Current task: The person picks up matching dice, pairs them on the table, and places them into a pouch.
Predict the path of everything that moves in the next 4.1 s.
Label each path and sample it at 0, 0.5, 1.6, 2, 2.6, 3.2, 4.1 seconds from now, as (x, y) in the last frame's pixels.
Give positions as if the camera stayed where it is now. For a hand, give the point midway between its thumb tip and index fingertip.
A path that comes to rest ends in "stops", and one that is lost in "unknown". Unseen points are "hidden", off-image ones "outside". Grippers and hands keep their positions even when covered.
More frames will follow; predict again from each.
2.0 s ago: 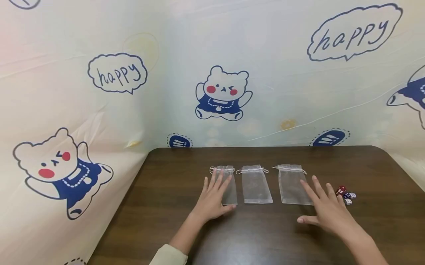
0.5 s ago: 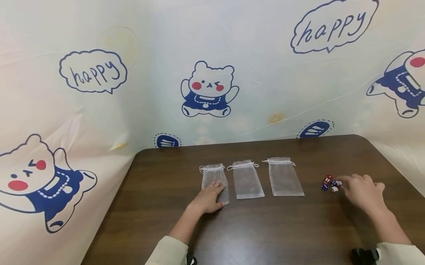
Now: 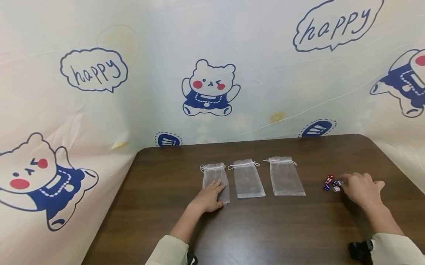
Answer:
white die: (340, 183) (342, 183) (268, 192) (260, 200) (259, 207) stops
right hand: (335, 183) (338, 183) (264, 193) (254, 202) (252, 209) (262, 199) (320, 185)

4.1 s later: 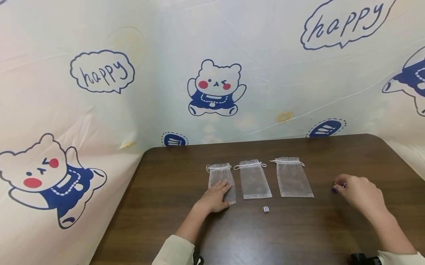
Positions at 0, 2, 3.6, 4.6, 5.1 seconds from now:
white die: hidden (341, 186) (275, 206) (272, 208) (273, 208)
right hand: (329, 186) (336, 187) (270, 205) (267, 211) (268, 210)

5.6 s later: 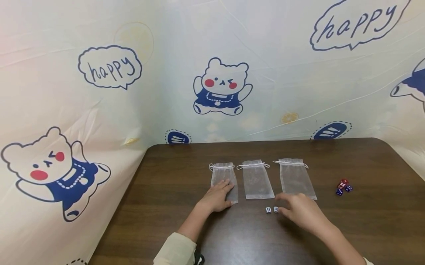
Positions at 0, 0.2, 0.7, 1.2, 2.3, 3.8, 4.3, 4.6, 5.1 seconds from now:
sheer white drawstring pouch: (224, 183) (224, 183) (223, 182) (222, 180) (269, 205) (275, 179) (261, 200) stops
left hand: (227, 194) (227, 194) (223, 194) (221, 188) (270, 214) (241, 194) (240, 187) (243, 193) (251, 199)
right hand: (270, 205) (271, 206) (272, 207) (271, 207) (277, 194) (292, 185) (274, 204) stops

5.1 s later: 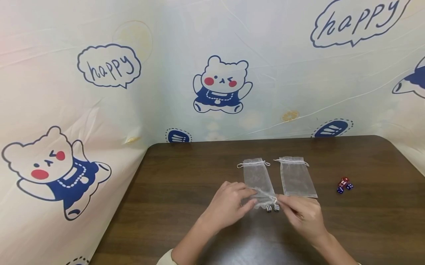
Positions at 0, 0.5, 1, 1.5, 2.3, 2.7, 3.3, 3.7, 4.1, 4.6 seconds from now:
sheer white drawstring pouch: (261, 199) (252, 193) (251, 192) (251, 193) (252, 195) (253, 196) (254, 198) (253, 198) (251, 197) (250, 196)
white die: (277, 208) (277, 208) (277, 208) (278, 211) (280, 203) (282, 191) (266, 193) (260, 193) (249, 203) hidden
left hand: (251, 198) (242, 193) (239, 192) (239, 192) (239, 195) (238, 195) (239, 196) (239, 197) (235, 193) (232, 191)
right hand: (273, 202) (266, 198) (269, 212) (272, 210) (273, 205) (274, 192) (259, 194) (254, 194) (260, 190) (261, 193)

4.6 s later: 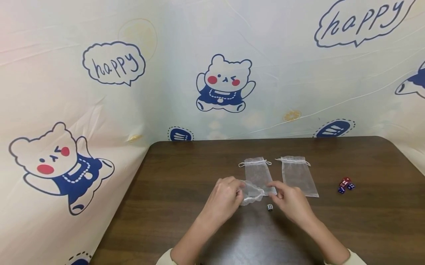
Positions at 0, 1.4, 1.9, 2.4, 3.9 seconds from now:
white die: (270, 207) (270, 207) (272, 193) (271, 185) (257, 203)
right hand: (263, 191) (264, 207) (266, 194) (266, 187) (257, 196)

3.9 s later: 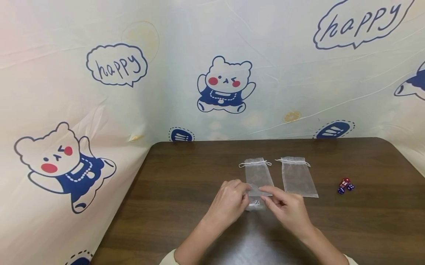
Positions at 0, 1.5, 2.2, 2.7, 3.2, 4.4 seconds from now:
white die: (257, 202) hidden (261, 205) (273, 209) (274, 214) (265, 196)
white die: (252, 205) hidden (258, 206) (267, 210) (268, 215) (260, 197)
left hand: (241, 192) (245, 192) (249, 190) (247, 193) (238, 189) (222, 181)
right hand: (256, 196) (267, 201) (276, 195) (284, 191) (297, 185) (305, 182)

